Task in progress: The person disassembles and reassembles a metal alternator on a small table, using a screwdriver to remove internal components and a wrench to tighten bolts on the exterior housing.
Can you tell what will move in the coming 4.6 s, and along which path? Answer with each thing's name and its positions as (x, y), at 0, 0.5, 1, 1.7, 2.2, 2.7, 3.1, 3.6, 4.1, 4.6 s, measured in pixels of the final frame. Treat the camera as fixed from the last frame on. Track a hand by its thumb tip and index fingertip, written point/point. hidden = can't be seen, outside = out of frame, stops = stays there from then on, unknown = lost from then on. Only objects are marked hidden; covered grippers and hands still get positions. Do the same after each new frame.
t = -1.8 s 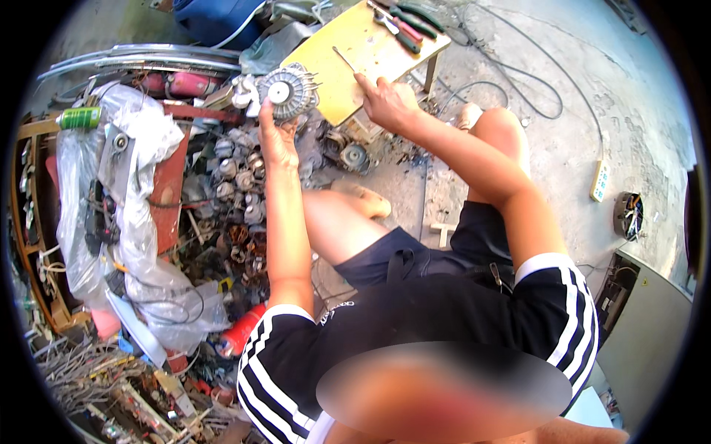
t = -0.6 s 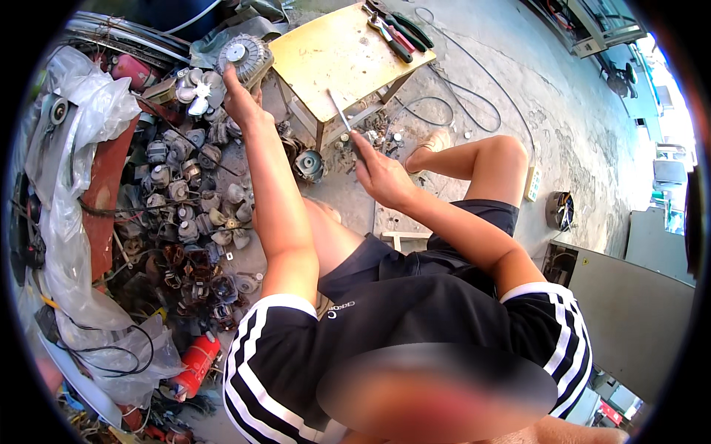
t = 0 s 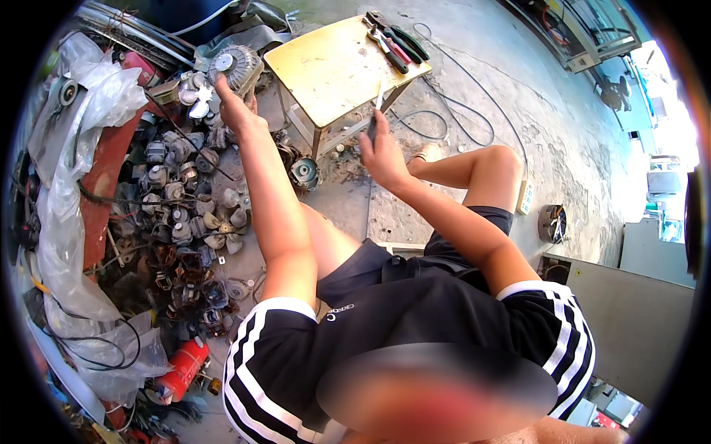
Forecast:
gray finned metal alternator (motor): (235, 69) (247, 60) (259, 58) (254, 62) (256, 63) (259, 63) (254, 65) (267, 61) (316, 55) (311, 56)
black-handled flat screwdriver: (377, 111) (377, 101) (368, 106) (388, 117) (410, 110) (417, 119) (392, 109) (396, 128) (421, 98) (375, 60)
left hand: (218, 76)/(233, 80) (232, 64)/(240, 74) (244, 61)/(248, 71) (238, 65)/(242, 74) (242, 65)/(244, 74) (244, 66)/(250, 77) (239, 67)/(246, 78) (257, 63)/(258, 70) (331, 64)/(296, 48) (323, 61)/(277, 47)
right hand: (364, 134)/(376, 110) (369, 118)/(384, 98) (359, 125)/(375, 102) (382, 140)/(396, 118) (407, 128)/(417, 113) (411, 133)/(422, 124) (395, 128)/(403, 109) (406, 156)/(410, 132) (427, 124)/(434, 103) (381, 76)/(386, 60)

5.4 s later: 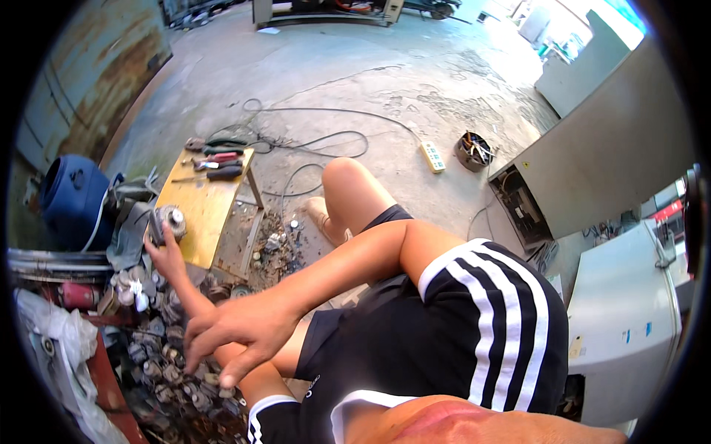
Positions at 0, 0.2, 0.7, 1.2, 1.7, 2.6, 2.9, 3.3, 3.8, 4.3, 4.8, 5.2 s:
right hand: (242, 391)/(195, 372) (179, 325)/(156, 389) (151, 320)/(142, 437) (138, 331)/(136, 369) (162, 296)/outside (167, 273)/(141, 340) (157, 301)/(124, 393) (153, 294)/(116, 345) (167, 275)/(126, 364) (168, 285)/(119, 420) (150, 281)/(125, 439) (177, 303)/(127, 397)

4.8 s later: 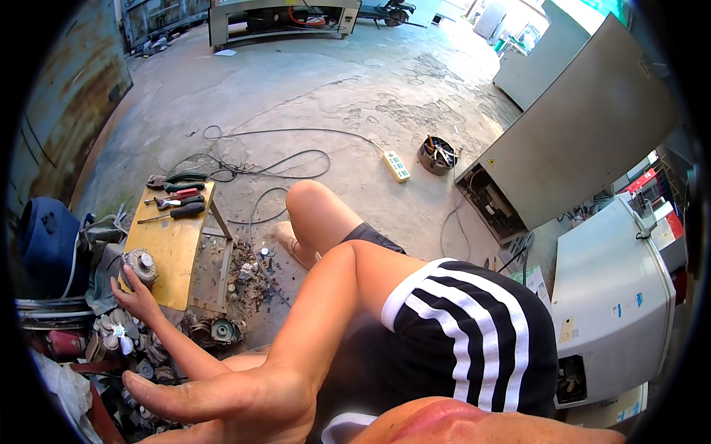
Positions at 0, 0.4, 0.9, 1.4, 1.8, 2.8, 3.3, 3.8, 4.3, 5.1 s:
gray finned metal alternator (motor): (138, 269) (138, 269) (139, 254) (137, 272) stops
left hand: (132, 275)/(119, 285) (139, 273)/(126, 282) (142, 258)/(119, 266) (135, 312)/(112, 316) (117, 290)/(97, 294) (109, 295)/(101, 299) (110, 292)/(104, 293) (112, 290)/(105, 292) (113, 287)/(107, 285) (137, 262)/(121, 284)

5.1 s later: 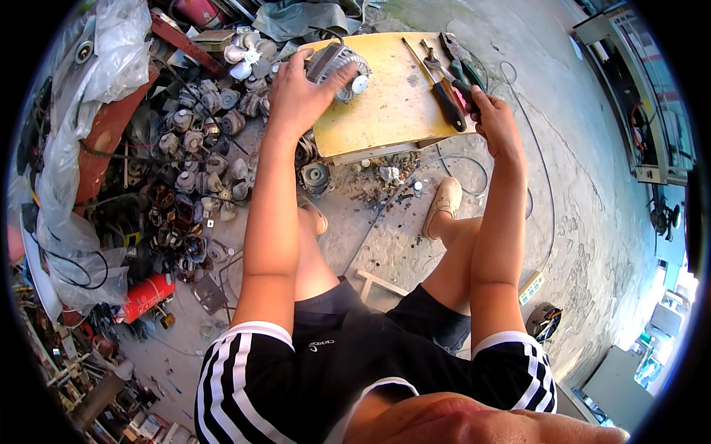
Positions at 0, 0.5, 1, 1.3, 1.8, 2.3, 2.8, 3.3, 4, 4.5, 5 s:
gray finned metal alternator (motor): (339, 72) (350, 78) (359, 76) (373, 84) (381, 97) (384, 99) (372, 90) (381, 97) (382, 101) (384, 100) (390, 98)
ratchet socket wrench with black grip: (450, 81) (449, 71) (454, 71) (460, 68) (434, 88) (454, 78) (430, 98) (437, 100) (449, 108) (445, 110) (445, 81)
left hand: (351, 69)/(307, 51) (355, 87)/(337, 51) (389, 81)/(322, 36) (386, 100)/(353, 32) (377, 123)/(373, 61) (381, 122)/(380, 65) (375, 117)/(359, 60) (380, 122)/(374, 69) (401, 126)/(371, 71) (404, 118)/(377, 78) (409, 115)/(387, 72)
right hand: (473, 86)/(465, 103) (464, 81)/(441, 81) (453, 80)/(442, 83) (451, 81)/(445, 83) (431, 105)/(432, 102) (443, 93)/(449, 82) (430, 114)/(431, 93) (438, 116)/(435, 98) (455, 112)/(434, 101) (453, 125)/(437, 98) (442, 72)/(444, 84)

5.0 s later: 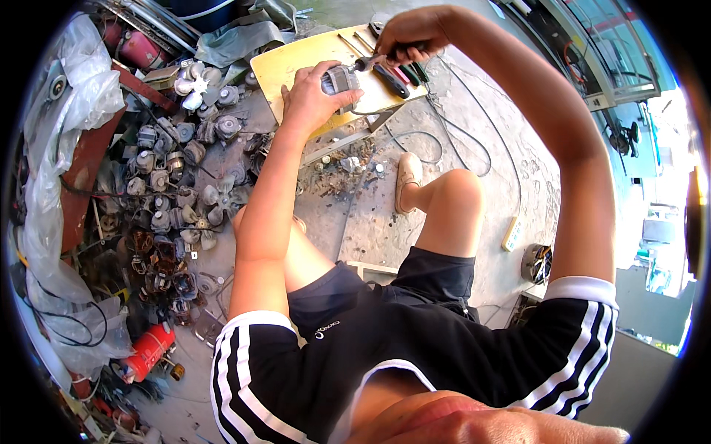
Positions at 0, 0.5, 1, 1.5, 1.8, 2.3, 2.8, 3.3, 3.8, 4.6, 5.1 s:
ratchet socket wrench with black grip: (383, 58) (382, 65) (385, 81) (380, 83) (377, 81) (366, 83) (365, 91) (370, 31) (395, 67) (374, 49) (383, 73)
left hand: (358, 95)/(332, 65) (360, 91)/(334, 65) (359, 85)/(335, 66) (353, 80)/(332, 64) (351, 75)/(331, 65) (345, 64)/(329, 61) (352, 72)/(332, 64) (363, 83)/(339, 63) stops
right hand: (378, 53)/(382, 62) (382, 68)/(382, 78) (387, 87)/(375, 78) (378, 87)/(371, 77) (378, 87)/(369, 81) (368, 93)/(366, 71) (363, 101)/(369, 79) (362, 34)/(364, 42) (402, 70)/(387, 74) (374, 54)/(386, 64) (386, 75)/(380, 74)

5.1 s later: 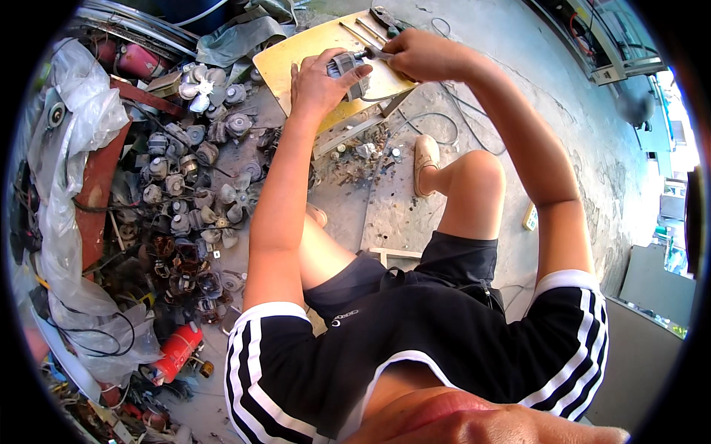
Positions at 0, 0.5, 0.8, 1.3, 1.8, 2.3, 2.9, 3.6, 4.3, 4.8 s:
gray finned metal alternator (motor): (349, 74) (346, 75) (352, 74) (348, 74) (352, 74) (343, 78) (342, 78) (326, 66) (311, 60) (297, 69)
ratchet socket wrench with black grip: (391, 58) (386, 54) (384, 78) (392, 57) (391, 73) (382, 79) (378, 77) (368, 61) (351, 56) (362, 54)
left hand: (370, 73)/(341, 52) (367, 73)/(339, 52) (371, 70)/(343, 52) (372, 71)/(342, 53) (373, 72)/(343, 52) (364, 78)/(334, 55) (350, 107)/(318, 57) (346, 88)/(300, 47) (312, 61)/(297, 41) (246, 62)/(282, 45)
right hand: (394, 60)/(387, 59) (391, 58)/(401, 63) (382, 96)/(384, 65) (397, 53)/(396, 58) (397, 78)/(393, 74) (384, 96)/(382, 69) (380, 94)/(379, 69) (378, 69)/(365, 53) (352, 79)/(345, 47) (363, 72)/(355, 41)

